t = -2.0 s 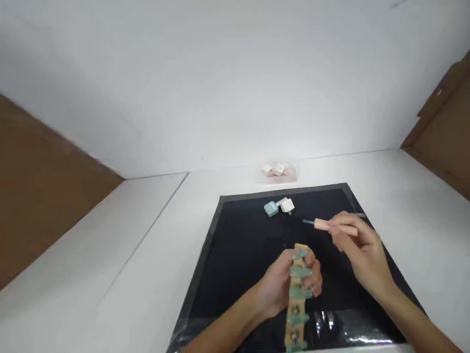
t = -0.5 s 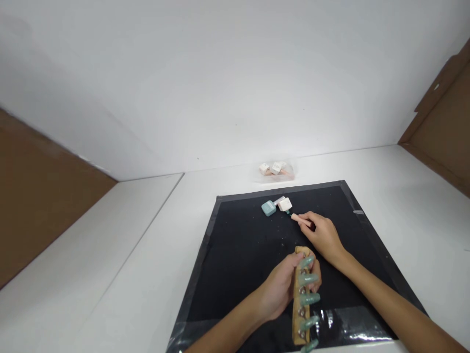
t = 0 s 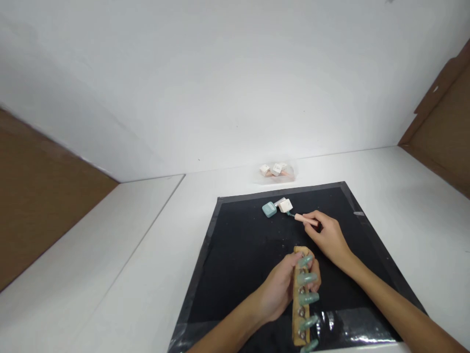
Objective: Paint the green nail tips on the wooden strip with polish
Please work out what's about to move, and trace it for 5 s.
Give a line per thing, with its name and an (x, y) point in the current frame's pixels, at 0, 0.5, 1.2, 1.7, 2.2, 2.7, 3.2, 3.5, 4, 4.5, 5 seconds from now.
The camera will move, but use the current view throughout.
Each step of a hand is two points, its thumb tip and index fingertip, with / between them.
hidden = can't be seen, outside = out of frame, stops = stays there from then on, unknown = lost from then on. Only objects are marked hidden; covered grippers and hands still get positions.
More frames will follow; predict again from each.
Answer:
wooden strip with green nail tips: (302, 293) (295, 279) (295, 277) (290, 254) (293, 253) (300, 258) (301, 261) (302, 262) (301, 262) (301, 264) (303, 266)
polish brush with pink handle: (303, 219) (327, 230) (350, 206) (314, 219) (319, 224) (317, 228) (317, 233) (323, 229) (317, 234) (326, 225) (316, 243)
left hand: (308, 252)/(307, 270) (296, 241)/(298, 256) (297, 241)/(296, 251) (281, 226)/(291, 224) (284, 223)/(294, 219) (290, 228)/(303, 225) (296, 230)/(308, 229) (297, 229)/(308, 230) (298, 230)/(308, 231) (298, 231)/(308, 233) (300, 233)/(309, 237)
right hand: (307, 222)/(301, 221) (330, 231)/(325, 231) (356, 206)/(345, 203) (313, 210)/(309, 219) (318, 219)/(316, 230) (313, 222)/(311, 235) (314, 225)/(313, 240) (318, 223)/(318, 238) (313, 226)/(315, 241) (319, 220)/(319, 236) (310, 234)/(320, 251)

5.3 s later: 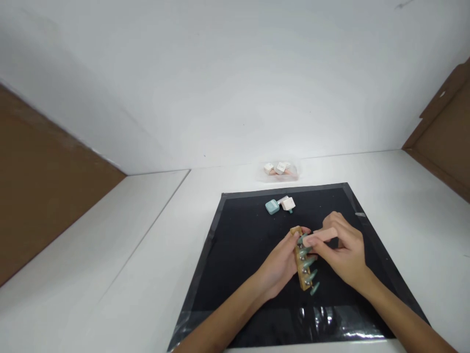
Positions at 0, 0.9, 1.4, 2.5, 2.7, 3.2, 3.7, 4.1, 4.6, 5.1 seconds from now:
wooden strip with green nail tips: (302, 259) (301, 259) (297, 252) (302, 259) (304, 263) (304, 275) (303, 278) stops
polish brush with pink handle: (317, 237) (318, 236) (325, 230) (334, 226) (327, 230) (336, 224) (320, 236) (318, 239) (323, 241) (326, 234)
left hand: (302, 229)/(309, 234) (304, 232)/(309, 234) (300, 236)/(305, 231) (301, 234)/(309, 236) (300, 234)/(310, 238) (302, 235)/(314, 244) (304, 234)/(316, 253) (304, 234)/(317, 251) (304, 234)/(322, 256) (303, 238)/(320, 252)
right hand: (311, 229)/(320, 246) (311, 227)/(321, 244) (320, 221)/(322, 239) (326, 218)/(326, 235) (321, 221)/(324, 237) (332, 217)/(330, 232) (316, 236)/(310, 248) (318, 239)/(310, 244) (321, 242)/(312, 247) (321, 234)/(318, 244)

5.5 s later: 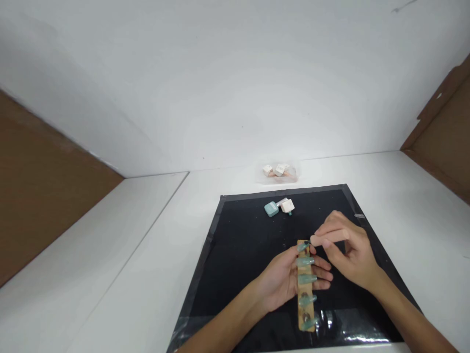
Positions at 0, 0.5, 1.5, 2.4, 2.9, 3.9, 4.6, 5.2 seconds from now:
wooden strip with green nail tips: (305, 284) (305, 286) (307, 292) (305, 293) (304, 293) (298, 291) (300, 289) (298, 273)
polish brush with pink handle: (326, 238) (320, 245) (327, 240) (327, 242) (323, 250) (324, 244) (331, 238) (329, 246)
left hand: (303, 242)/(320, 258) (305, 244)/(323, 262) (312, 246)/(321, 261) (311, 249)/(320, 263) (307, 246)/(322, 269) (305, 247)/(322, 266) (309, 246)/(319, 261) (306, 242)/(311, 253)
right hand: (321, 236)/(318, 246) (321, 241)/(314, 249) (325, 239)/(320, 252) (325, 239)/(322, 255) (324, 245)/(316, 254) (323, 241)/(316, 249) (327, 235)/(324, 250) (325, 241)/(326, 257)

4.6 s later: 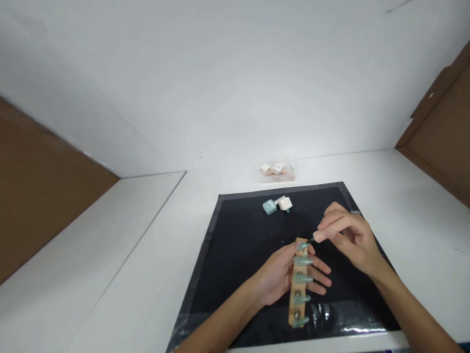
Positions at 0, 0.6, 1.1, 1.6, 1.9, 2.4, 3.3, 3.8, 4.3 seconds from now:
wooden strip with green nail tips: (299, 281) (297, 266) (296, 258) (296, 256) (296, 256) (292, 264) (290, 263) stops
polish brush with pink handle: (328, 231) (326, 239) (331, 226) (321, 236) (321, 234) (319, 204) (292, 190) (302, 202) (341, 194)
white square polish bottle: (285, 203) (285, 203) (285, 203) (285, 203) (285, 203) (285, 203) (288, 202) (298, 226) (289, 222)
left hand: (307, 241)/(316, 255) (304, 236)/(309, 247) (297, 238)/(306, 241) (298, 237)/(305, 238) (299, 236)/(303, 239) (299, 230)/(302, 236) (293, 241)/(291, 235) (291, 221)/(295, 213) (287, 220)/(294, 218)
right hand: (324, 229)/(321, 243) (322, 234)/(323, 249) (324, 226)/(323, 240) (321, 232)/(316, 246) (321, 230)/(318, 245) (318, 212)/(307, 203) (287, 202)/(283, 190) (300, 226)/(290, 208) (336, 193)/(325, 192)

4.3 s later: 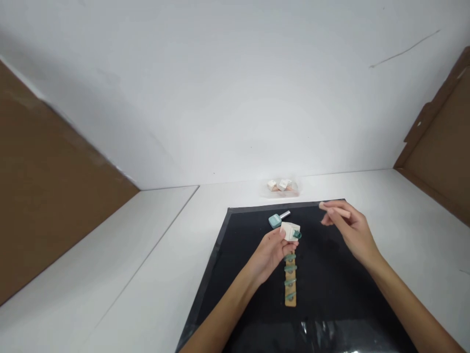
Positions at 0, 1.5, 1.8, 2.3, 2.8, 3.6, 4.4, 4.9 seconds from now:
polish brush with pink handle: (333, 209) (330, 243) (329, 244) (329, 244) (324, 237) (310, 253) (324, 234) (326, 228)
white square polish bottle: (290, 231) (282, 227) (276, 227) (286, 234) (288, 239) (284, 232) (280, 228) (282, 226)
left hand: (289, 230)/(295, 230) (281, 220)/(291, 226) (274, 225)/(287, 223) (292, 244)/(284, 228) (283, 244)/(296, 249) (287, 237)/(280, 227) (281, 237)/(283, 222) (288, 228)/(281, 221)
right hand: (328, 208)/(321, 207) (328, 242)/(319, 240) (327, 243)/(319, 239) (328, 245)/(319, 240) (322, 231)/(317, 234) (306, 255)/(298, 247) (326, 229)/(320, 230) (331, 219)/(321, 225)

